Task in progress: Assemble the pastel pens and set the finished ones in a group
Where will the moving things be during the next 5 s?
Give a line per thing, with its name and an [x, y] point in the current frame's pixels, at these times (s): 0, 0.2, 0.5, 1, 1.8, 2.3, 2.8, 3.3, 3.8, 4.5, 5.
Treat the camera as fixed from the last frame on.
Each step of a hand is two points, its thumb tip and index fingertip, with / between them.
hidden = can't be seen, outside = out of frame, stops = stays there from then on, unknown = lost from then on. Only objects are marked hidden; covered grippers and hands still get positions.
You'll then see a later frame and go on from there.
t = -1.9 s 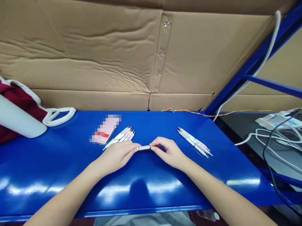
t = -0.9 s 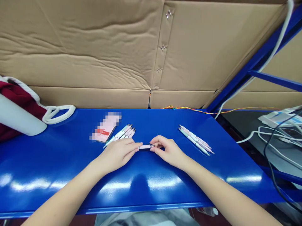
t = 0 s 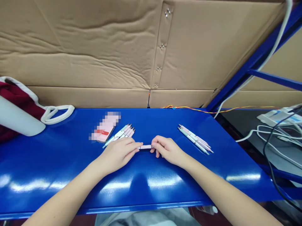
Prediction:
pastel pink pen: [141, 147] [141, 146] [141, 147] [141, 147] [129, 141] [128, 139] hidden hidden hidden hidden hidden
mint green pen: [194, 142] [194, 142] [194, 142] [194, 142] [193, 140] [176, 131] [146, 138] [143, 139] [141, 134] [154, 119] [152, 125]
bunch of pastel pens: [121, 134] [121, 134] [121, 134] [121, 134] [121, 134] [121, 134] [121, 134] [121, 134] [120, 135] [131, 120] [135, 120]
left hand: [137, 150]/[143, 145] [137, 150]/[143, 144] [137, 149]/[143, 144] [138, 149]/[144, 145] [130, 143]/[126, 145] [129, 141]/[127, 141] [147, 142]/[145, 136] [141, 141]/[143, 141] [140, 141]/[140, 130] [145, 124]/[147, 115] [151, 129]/[154, 124]
right hand: [152, 143]/[153, 149] [151, 149]/[149, 145] [151, 148]/[150, 147] [152, 145]/[152, 150] [182, 126]/[187, 130] [178, 132]/[181, 133] [158, 129]/[162, 132] [154, 133]/[155, 140] [154, 127]/[156, 133] [167, 116]/[167, 119] [158, 121]/[157, 124]

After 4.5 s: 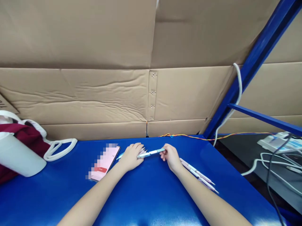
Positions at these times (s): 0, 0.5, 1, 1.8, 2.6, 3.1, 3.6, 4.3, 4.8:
mint green pen: [150, 153] [148, 162] [143, 165] [145, 166] [146, 165] [145, 168] stops
left hand: [142, 157]/[145, 147] [148, 165]/[151, 158] [143, 167]/[145, 164] [144, 167]/[143, 170] [145, 168]/[144, 168] [144, 170]/[144, 166] [143, 169]/[143, 169] [143, 169]/[143, 171] [143, 169]/[141, 173]
right hand: [163, 148]/[164, 151] [155, 155]/[154, 158] [150, 163]/[147, 166] [150, 164]/[150, 167] [148, 165]/[149, 165] [152, 162]/[154, 167] [152, 159]/[155, 167] [151, 163]/[152, 166] [152, 170]/[151, 164]

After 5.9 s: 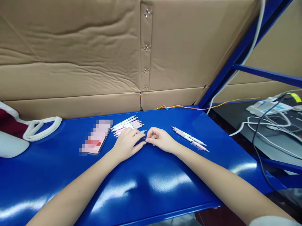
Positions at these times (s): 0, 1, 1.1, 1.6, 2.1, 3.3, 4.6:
mint green pen: [141, 132] [135, 134] [136, 133] [138, 133] [138, 134] [138, 132] [140, 135]
small metal pen tip cone: [147, 139] [148, 141] [148, 141] [150, 139] [150, 139] [150, 139] [151, 131]
tiny pen spring: [144, 139] hidden hidden [151, 129] [151, 130] hidden hidden
left hand: [144, 142]/[144, 137] [136, 135]/[134, 136] [137, 135]/[134, 135] [138, 135]/[137, 135] [139, 135]/[137, 135] [138, 134]/[138, 134] [140, 136]/[140, 135]
right hand: [146, 140]/[149, 138] [148, 141]/[147, 143] [149, 137]/[148, 139] [156, 128]/[153, 128] [156, 127]/[152, 128] [158, 134]/[153, 132] [153, 133]/[151, 133]

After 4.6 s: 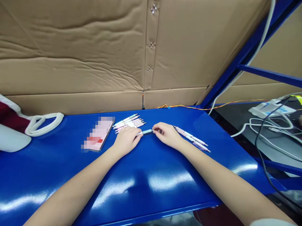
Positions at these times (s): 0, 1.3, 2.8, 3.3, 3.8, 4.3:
mint green pen: [142, 133] [142, 133] [144, 134] [143, 133] [143, 133] [134, 133]
left hand: [142, 135]/[142, 134] [142, 135]/[142, 134] [143, 135]/[142, 135] [143, 136]/[142, 135] [142, 136]/[141, 135] [137, 132]/[135, 128]
right hand: [155, 131]/[153, 131] [152, 133]/[152, 129] [153, 130]/[153, 132] [152, 130]/[153, 133] [152, 131]/[153, 135] [173, 129]/[177, 129]

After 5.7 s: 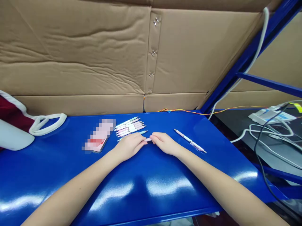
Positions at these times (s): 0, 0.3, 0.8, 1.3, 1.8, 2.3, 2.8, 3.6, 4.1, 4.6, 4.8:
pastel pink pen: [145, 140] [145, 140] [146, 140] [146, 140] [146, 140] [142, 141] [142, 142] [142, 138] [144, 134] [143, 135] [138, 137]
small metal pen tip cone: hidden hidden hidden hidden [152, 138] [152, 140] [152, 141] [157, 135] [150, 142] [154, 147] [154, 147]
tiny pen spring: hidden hidden hidden hidden hidden hidden hidden hidden [147, 142] [149, 148] [149, 148]
left hand: [146, 142]/[147, 141] [146, 142]/[146, 140] [146, 142]/[147, 141] [145, 141]/[145, 142] [145, 141]/[144, 140] [143, 143]/[142, 143] [142, 143]/[141, 144] [142, 139]/[140, 140] [147, 142]/[148, 140] [149, 152]/[146, 146] [141, 139]/[138, 135]
right hand: [150, 135]/[155, 144] [150, 137]/[153, 143] [150, 138]/[151, 143] [150, 139]/[151, 141] [150, 140]/[150, 139] [151, 138]/[150, 140] [151, 139]/[151, 144] [159, 135]/[156, 136] [150, 143]/[152, 140] [156, 149]/[153, 144] [151, 149]/[147, 146]

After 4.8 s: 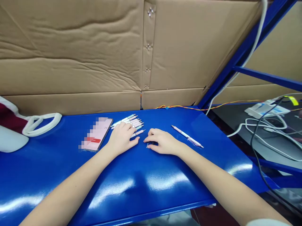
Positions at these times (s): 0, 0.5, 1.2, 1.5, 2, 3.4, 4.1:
small metal pen tip cone: [152, 144] [152, 144] [152, 144] [152, 144] [152, 144] [151, 132] hidden
tiny pen spring: [147, 145] [152, 130] [150, 131] [149, 132] hidden hidden hidden
right hand: [149, 146]/[144, 143] [154, 130]/[152, 131] [154, 129]/[151, 131] [153, 130]/[150, 132] [150, 138]/[152, 130] [151, 133]/[152, 133] [151, 131]/[152, 136]

